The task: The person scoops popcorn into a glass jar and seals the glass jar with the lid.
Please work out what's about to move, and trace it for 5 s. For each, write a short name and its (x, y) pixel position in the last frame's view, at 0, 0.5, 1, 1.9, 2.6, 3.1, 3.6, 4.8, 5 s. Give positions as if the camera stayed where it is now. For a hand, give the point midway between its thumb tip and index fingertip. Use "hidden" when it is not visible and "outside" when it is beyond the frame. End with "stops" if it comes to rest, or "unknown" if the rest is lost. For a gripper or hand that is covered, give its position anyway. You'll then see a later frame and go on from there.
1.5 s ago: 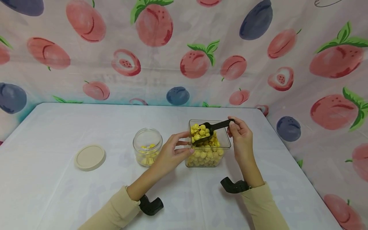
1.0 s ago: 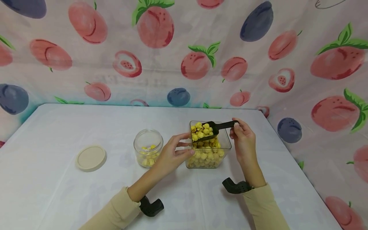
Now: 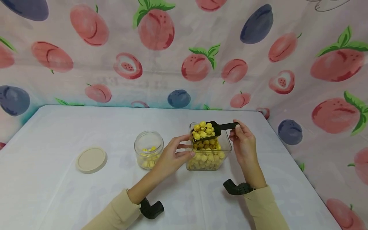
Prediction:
black plastic scoop: (217, 128) (220, 126) (220, 124) (209, 125) (198, 126) (190, 128) (187, 127) (178, 130) (178, 130)
left hand: (194, 144) (193, 144) (193, 144) (165, 142) (140, 143) stops
right hand: (235, 122) (240, 120) (242, 118) (233, 119) (223, 123) (215, 125) (211, 122) (200, 123) (200, 123)

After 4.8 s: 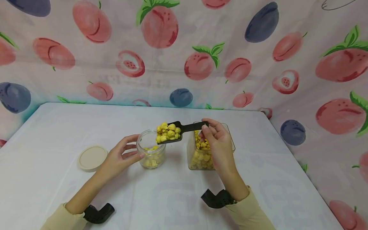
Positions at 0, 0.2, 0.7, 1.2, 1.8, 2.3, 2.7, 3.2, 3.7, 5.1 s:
black plastic scoop: (181, 130) (181, 130) (179, 130) (179, 129) (189, 125) (200, 121) (213, 120) (230, 119) (234, 124) (224, 129)
left hand: (144, 144) (144, 144) (144, 144) (144, 144) (143, 143) (149, 138) (170, 139) (188, 141) (196, 141) unknown
right hand: (204, 123) (203, 123) (204, 123) (205, 122) (215, 118) (227, 114) (240, 111) (258, 110) (256, 111) (237, 117)

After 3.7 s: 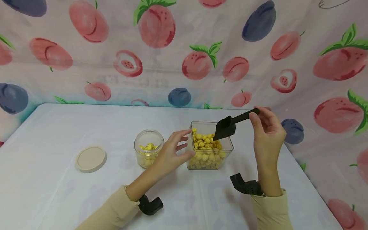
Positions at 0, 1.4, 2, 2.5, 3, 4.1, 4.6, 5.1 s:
black plastic scoop: (231, 123) (221, 128) (222, 128) (221, 132) (220, 130) (217, 129) (213, 129) (212, 130)
right hand: (254, 110) (234, 116) (240, 115) (234, 119) (234, 120) (237, 118) (233, 119) (231, 120)

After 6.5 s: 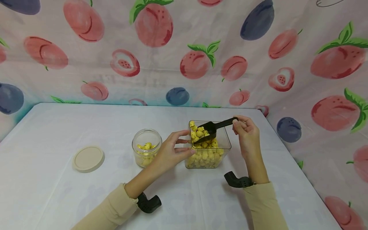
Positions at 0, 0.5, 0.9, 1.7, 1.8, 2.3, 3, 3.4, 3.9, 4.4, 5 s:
black plastic scoop: (213, 128) (207, 129) (210, 129) (214, 133) (212, 134) (211, 133) (210, 135) (211, 131) (213, 129) (216, 126) (219, 122)
right hand: (234, 118) (225, 120) (230, 120) (233, 121) (232, 121) (231, 121) (227, 122) (229, 121) (232, 120) (235, 119) (240, 117)

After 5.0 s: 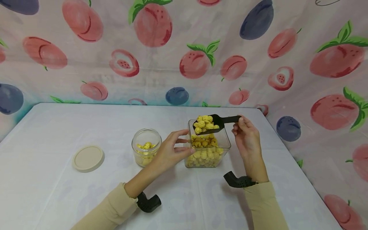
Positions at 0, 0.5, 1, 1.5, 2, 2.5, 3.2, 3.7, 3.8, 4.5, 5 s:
black plastic scoop: (219, 121) (219, 119) (218, 118) (213, 118) (202, 120) (191, 124) (183, 126) (180, 129) (180, 129) (178, 130) (179, 131)
left hand: (192, 140) (191, 140) (185, 143) (165, 137) (146, 137) (140, 140) (141, 143) stops
right hand: (239, 116) (241, 114) (242, 114) (238, 113) (229, 115) (219, 120) (211, 123) (208, 125) stops

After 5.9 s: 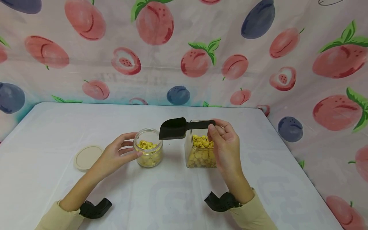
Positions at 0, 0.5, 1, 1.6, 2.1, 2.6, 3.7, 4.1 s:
black plastic scoop: (184, 127) (200, 119) (215, 117) (230, 124) (236, 127) (234, 129) (222, 138) (224, 136)
left hand: (141, 143) (141, 143) (139, 138) (158, 147) (185, 146) (192, 142) stops
right hand: (212, 123) (230, 117) (245, 113) (258, 111) (260, 110) (248, 112) (223, 121) (233, 118)

